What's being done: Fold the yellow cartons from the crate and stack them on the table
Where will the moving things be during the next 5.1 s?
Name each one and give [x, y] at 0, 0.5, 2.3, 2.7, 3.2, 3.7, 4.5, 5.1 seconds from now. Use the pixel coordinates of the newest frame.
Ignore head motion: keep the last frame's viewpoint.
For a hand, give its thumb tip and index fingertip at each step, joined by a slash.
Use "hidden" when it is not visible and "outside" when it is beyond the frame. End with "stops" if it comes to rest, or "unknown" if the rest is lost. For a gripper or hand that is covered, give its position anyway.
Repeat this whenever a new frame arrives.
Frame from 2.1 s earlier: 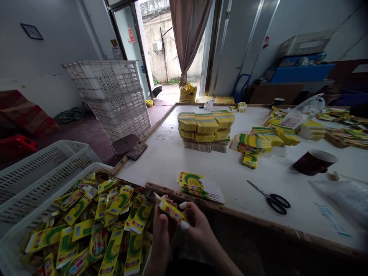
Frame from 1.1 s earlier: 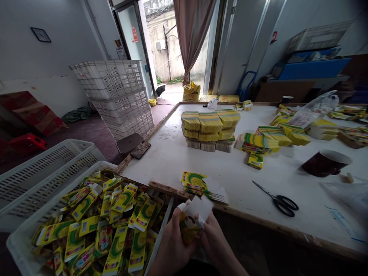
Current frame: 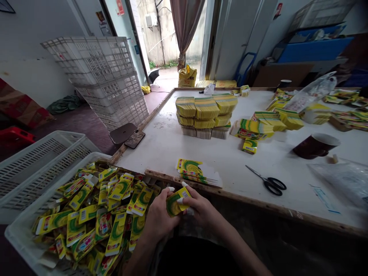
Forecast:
yellow carton: [178, 202] [178, 203] [118, 199] stops
yellow carton: [193, 169] [193, 169] [169, 196] [175, 200] [191, 200] [184, 202] [151, 183] [122, 182]
yellow carton: hidden hidden [195, 169] [195, 169] [195, 169] [195, 169] [195, 169] [171, 193]
left hand: [182, 211]/[174, 189] [183, 213]/[175, 187] [162, 197]/[169, 187] [151, 209]/[156, 176] [194, 213]/[184, 186] [185, 207]/[180, 186] [159, 190]/[138, 177] [162, 189]/[173, 182]
right hand: [185, 209]/[177, 204] [183, 213]/[179, 202] [176, 207]/[176, 196] [192, 201]/[182, 203] [190, 194]/[183, 184] [190, 207]/[179, 189] [191, 197]/[193, 190] [183, 215]/[185, 233]

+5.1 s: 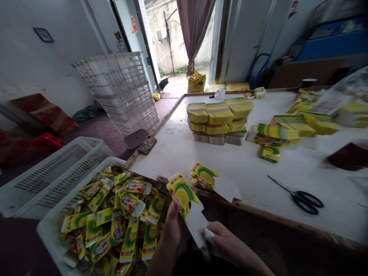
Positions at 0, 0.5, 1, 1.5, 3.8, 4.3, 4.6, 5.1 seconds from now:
yellow carton: [186, 202] [183, 212] [178, 206] [179, 208] [201, 213] [200, 217] [175, 204] [139, 185]
left hand: [177, 197]/[187, 190] [188, 216]/[190, 201] [171, 202]/[190, 201] unknown
right hand: [200, 227]/[201, 247] [195, 223]/[192, 206] unknown

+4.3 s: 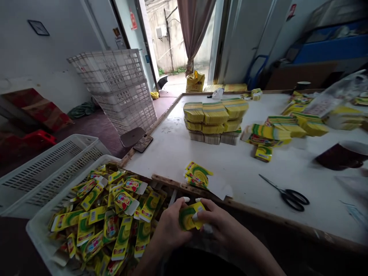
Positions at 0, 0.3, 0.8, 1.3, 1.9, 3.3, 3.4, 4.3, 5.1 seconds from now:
yellow carton: [191, 215] [169, 203] [133, 183] stops
yellow carton: [200, 174] [200, 174] [200, 173] [171, 203] [183, 208] [187, 216] [188, 217] hidden [125, 228]
yellow carton: hidden hidden hidden [200, 176] [200, 176] [200, 176] [200, 176] [200, 174] [180, 205]
right hand: [203, 225]/[193, 220] [199, 198]/[202, 181] [208, 185]/[211, 173] [181, 224]/[183, 201] [203, 209]/[195, 211] [196, 227]/[181, 211] [198, 230]/[185, 224] [213, 185]/[211, 172] [189, 216]/[194, 197]

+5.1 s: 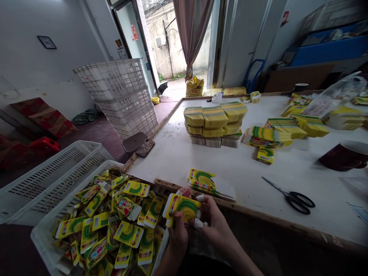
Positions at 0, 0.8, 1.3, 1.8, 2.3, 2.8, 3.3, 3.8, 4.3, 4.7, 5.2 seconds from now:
yellow carton: [183, 209] [187, 205] [198, 215] [201, 215] [195, 218] [195, 215] [147, 197] [109, 208] stops
yellow carton: [204, 179] [204, 179] [204, 179] [204, 179] [204, 179] [204, 179] [204, 179] [200, 181] [183, 205] [192, 212] [209, 221]
left hand: [180, 207]/[191, 202] [167, 201]/[176, 191] [206, 234]/[194, 204] [204, 235]/[198, 206] [196, 234]/[190, 202] [197, 227]/[190, 200] [149, 205]/[154, 192] [167, 201]/[176, 194] [179, 205]/[185, 199] [166, 206]/[177, 189] [210, 237]/[200, 204]
right hand: [193, 220]/[197, 201] [209, 212]/[200, 208] [204, 210]/[210, 190] [197, 223]/[193, 198] [213, 232]/[191, 225] [206, 225]/[197, 216] [208, 198]/[209, 180] [212, 195]/[213, 180] [190, 224]/[191, 206] [210, 212]/[201, 214] [206, 211]/[200, 196]

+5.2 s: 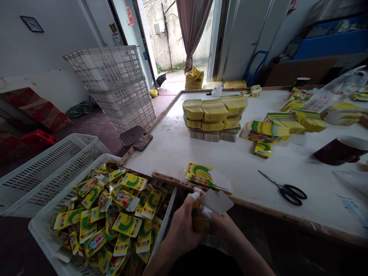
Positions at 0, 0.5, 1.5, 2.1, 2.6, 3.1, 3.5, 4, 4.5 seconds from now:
yellow carton: [205, 212] [194, 210] [182, 200] [110, 182] stops
yellow carton: [200, 172] [200, 172] [200, 172] [199, 171] [177, 200] [190, 205] [198, 213] [202, 214] [197, 207]
left hand: [205, 226]/[197, 196] [200, 218]/[192, 194] [184, 209]/[174, 186] [161, 193]/[172, 188] unknown
right hand: [202, 203]/[197, 189] [199, 212]/[190, 196] [192, 209]/[193, 182] [210, 182]/[212, 169] [183, 219]/[185, 199] [208, 205]/[198, 207] [202, 200]/[210, 180] [196, 210]/[187, 196] [201, 212]/[190, 194]

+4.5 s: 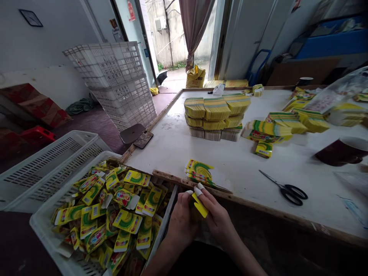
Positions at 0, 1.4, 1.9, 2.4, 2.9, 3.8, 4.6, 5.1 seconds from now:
yellow carton: [198, 205] [93, 216] stops
yellow carton: [201, 169] [175, 197] [187, 196] [197, 204] [203, 212] [194, 211] [122, 181] [122, 181]
yellow carton: hidden [199, 172] [199, 172] [199, 172] [199, 172] [199, 172] [199, 171] [172, 202]
left hand: [198, 218]/[192, 193] [168, 196]/[178, 186] [182, 197]/[182, 194] [202, 221]/[196, 193] [203, 226]/[202, 201] [197, 226]/[192, 194] [148, 194]/[150, 190] [163, 202]/[178, 194]
right hand: [202, 210]/[191, 192] [191, 209]/[194, 186] [197, 204]/[193, 199] [202, 206]/[202, 189] [200, 203]/[191, 192] [203, 219]/[187, 210] [213, 181]/[210, 169] [180, 227]/[182, 196]

